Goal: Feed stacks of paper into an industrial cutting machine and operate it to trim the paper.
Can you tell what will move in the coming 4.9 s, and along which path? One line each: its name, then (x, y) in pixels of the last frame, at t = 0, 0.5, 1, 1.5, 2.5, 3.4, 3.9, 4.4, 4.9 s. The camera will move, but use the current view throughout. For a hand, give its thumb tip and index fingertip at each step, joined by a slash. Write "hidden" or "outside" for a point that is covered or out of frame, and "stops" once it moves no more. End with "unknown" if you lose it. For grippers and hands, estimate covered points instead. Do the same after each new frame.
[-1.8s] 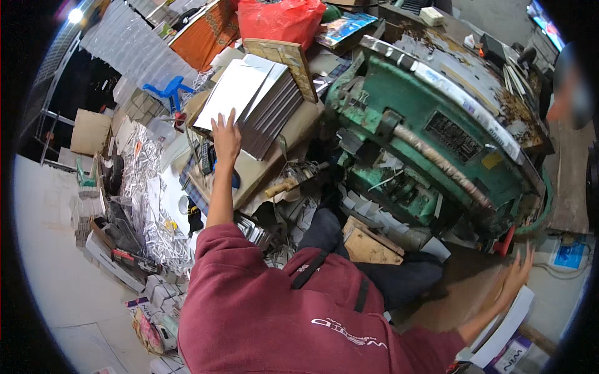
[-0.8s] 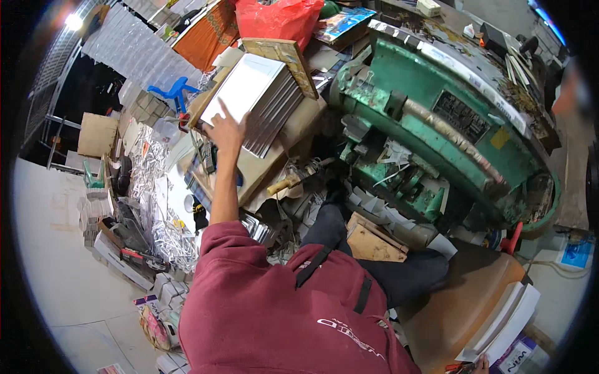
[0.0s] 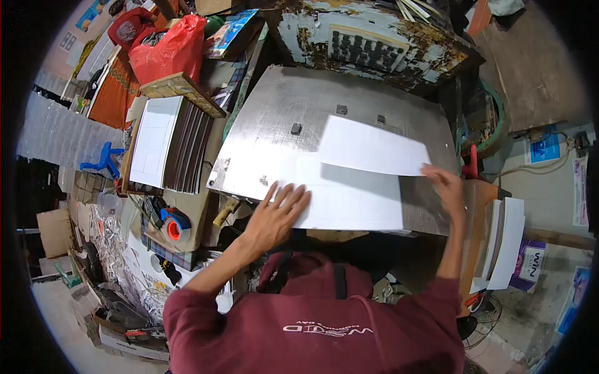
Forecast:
white paper sheet: (344, 198) (143, 129) (153, 140) (154, 142) (154, 142) hidden hidden hidden hidden
white paper sheet: (373, 150) (360, 92) hidden hidden (352, 167) (143, 144) (152, 144) stops
white paper sheet: (507, 243) (507, 243) (507, 243) (507, 241) (442, 147) hidden hidden hidden (360, 123)
white paper sheet: hidden hidden hidden hidden (508, 242) (508, 242) (508, 242) (509, 240) (529, 248)
left hand: (295, 220)/(305, 188) (148, 181)/(140, 153) (165, 170)/(147, 164) (164, 166)/(136, 183) (328, 204)/(317, 158) (155, 179)/(143, 164) (166, 162)/(146, 162) (223, 120)/(200, 100) (328, 132)/(321, 104)
right hand: (431, 174)/(427, 170) (473, 159)/(490, 144) (491, 269)/(495, 275) (495, 279)/(498, 276) (487, 212)/(490, 199) (455, 85)/(456, 69) (497, 262)/(502, 265) (494, 271)/(496, 270) (523, 274)/(526, 271)

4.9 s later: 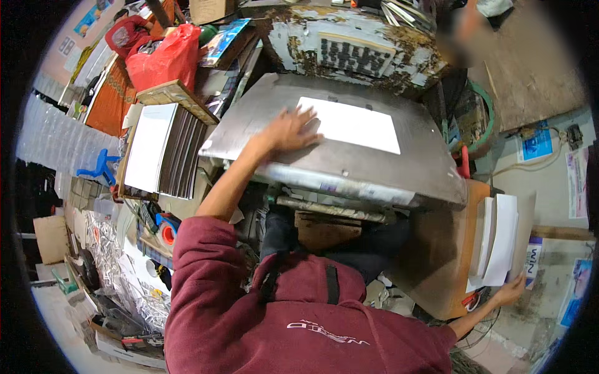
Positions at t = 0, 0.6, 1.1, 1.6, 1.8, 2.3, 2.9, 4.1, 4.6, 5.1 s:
white paper sheet: (351, 125) (265, 166) (151, 141) (159, 141) (159, 141) (159, 141) (159, 141) hidden hidden hidden
white paper sheet: (522, 238) (342, 121) hidden hidden hidden hidden (342, 209) (148, 147) (159, 143) (159, 143)
white paper sheet: (504, 239) (504, 239) (504, 239) (504, 239) (508, 234) (538, 246) (359, 152) hidden hidden (361, 110)
white paper sheet: hidden hidden hidden hidden hidden (503, 233) (503, 233) (503, 233) (503, 233) (526, 227)
left hand: (320, 135)/(313, 109) (206, 206)/(218, 174) (158, 175)/(150, 158) (155, 190)/(143, 175) (149, 166)/(125, 170) (272, 83)/(273, 53) (284, 230)/(302, 194) (160, 169)/(135, 178) (208, 134)/(183, 114) (314, 104)/(319, 77)
right hand: (521, 273)/(524, 269) (389, 146)/(385, 138) (454, 142)/(454, 127) (489, 272)/(494, 272) (493, 275)/(494, 275) (527, 290)/(527, 290) (411, 177)/(407, 172) (492, 266)/(497, 269) (494, 273)/(495, 272) (527, 265)/(527, 262)

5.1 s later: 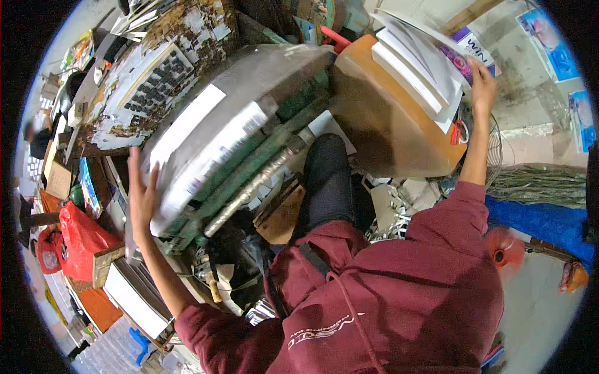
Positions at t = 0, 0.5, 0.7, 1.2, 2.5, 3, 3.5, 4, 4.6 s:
white paper sheet: (185, 126) (227, 204) (162, 258) (136, 308) stops
white paper sheet: (431, 34) outside (296, 34) (322, 27) (276, 10) (205, 164) (171, 129) hidden hidden
left hand: (155, 170)/(137, 151) (228, 262)/(207, 232) (175, 316)/(153, 297) (162, 316)/(147, 315) (232, 256)/(213, 258) (269, 264)/(267, 265) (262, 262)/(261, 261) (257, 249)/(255, 249) (259, 243)/(255, 242)
right hand: (470, 62)/(468, 59) (450, 39)/(441, 31) (380, 54)/(378, 48) (401, 52)/(394, 43) (324, 35)/(315, 27) (252, 112)/(256, 116) (285, 71)/(295, 26) (443, 100)/(449, 94) (451, 93)/(451, 93)

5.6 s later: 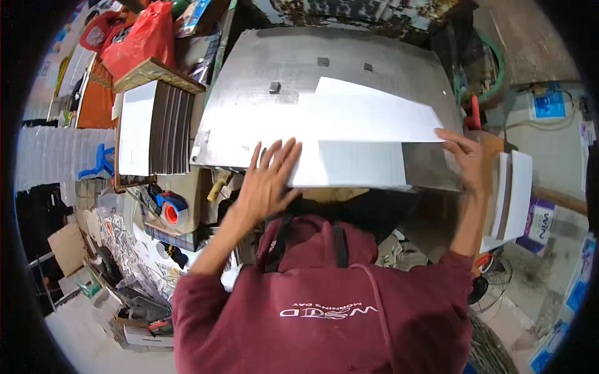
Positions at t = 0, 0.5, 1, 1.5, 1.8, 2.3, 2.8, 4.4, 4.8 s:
white paper sheet: (346, 165) (136, 123) (129, 134) (132, 131) (132, 131) (132, 131) (132, 131) hidden hidden
white paper sheet: (374, 115) (345, 44) hidden hidden hidden (345, 67) (283, 152) (120, 146) (120, 146)
white paper sheet: (518, 194) (518, 194) (518, 194) (518, 194) (522, 188) (537, 149) (340, 85) hidden (347, 56)
left hand: (294, 187)/(295, 143) (132, 205)/(111, 173) (146, 160)/(132, 151) (149, 153)/(134, 151) (162, 126)/(139, 121) (300, 75)/(298, 54) (216, 191)/(234, 155) (162, 121)/(131, 122) (316, 48)/(310, 18)
right hand: (449, 139)/(444, 132) (407, 54)/(414, 37) (508, 189)/(521, 195) (506, 230)/(512, 228) (509, 233)/(511, 231) (539, 207)/(539, 199) (400, 96)/(395, 91) (510, 230)/(511, 231) (516, 233)/(515, 230)

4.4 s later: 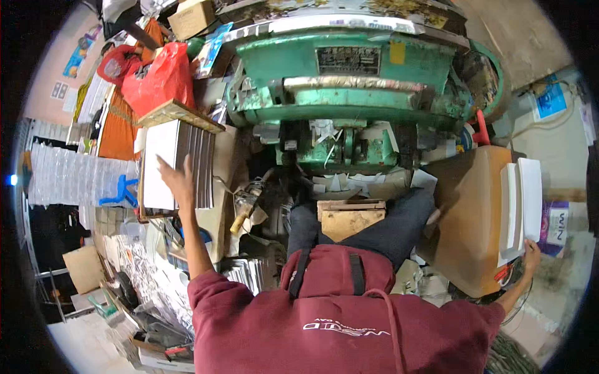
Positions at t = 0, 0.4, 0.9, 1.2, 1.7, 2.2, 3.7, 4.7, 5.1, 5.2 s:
white paper sheet: hidden (354, 95) (340, 182) (161, 149) (162, 159) stops
white paper sheet: (531, 198) (531, 196) (533, 202) (531, 199) (533, 199) (553, 211) (354, 111) hidden hidden hidden
white sheets with tan backs: hidden hidden hidden hidden hidden (529, 198) (529, 198) (541, 196) (548, 213) (550, 216)
left hand: (187, 156)/(158, 155) (326, 90)/(318, 61) (296, 219)/(306, 185) (147, 207)/(134, 174) (176, 181)/(159, 178) (208, 158)/(187, 147) (294, 237)/(286, 236) (284, 232)/(283, 224) (313, 204)/(309, 197) (330, 189)/(329, 179)
right hand: (526, 242)/(526, 243) (531, 244)/(531, 240) (526, 236)/(526, 234) (528, 238)/(529, 233) (534, 240)/(536, 236) (548, 260)/(547, 256) (428, 139)/(449, 115) (536, 236)/(538, 236) (547, 250)/(552, 245) (554, 250)/(559, 246)

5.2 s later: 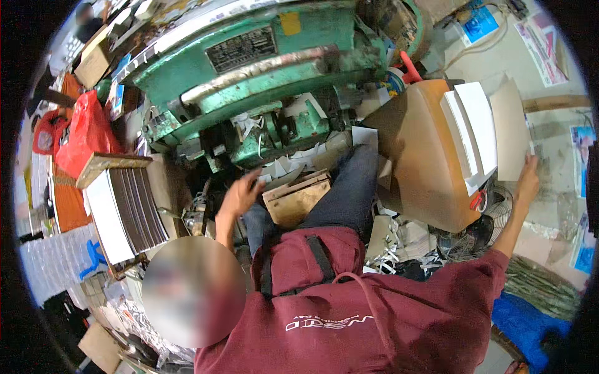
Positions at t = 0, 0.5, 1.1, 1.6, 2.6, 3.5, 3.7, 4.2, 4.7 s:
white paper sheet: hidden (255, 88) (210, 169) (109, 218) (103, 216) stops
white sheets with tan backs: (509, 129) (472, 70) (416, 33) (406, 50) (300, 209) (254, 115) (251, 96) hidden hidden
left hand: (263, 180)/(261, 170) (234, 118)/(219, 99) (162, 220)/(162, 192) (129, 237)/(114, 226) (254, 203)/(248, 194) (163, 181)/(140, 175) (103, 207)/(88, 214) (112, 209)/(102, 202) (110, 202)/(98, 204)
right hand: (526, 160)/(530, 155) (528, 131)/(524, 140) (494, 110)/(487, 111) (480, 114)/(473, 118) (349, 156)/(356, 147) (334, 116)/(325, 100) (328, 91)/(323, 73) (479, 149)/(490, 144) (483, 156)/(485, 158)

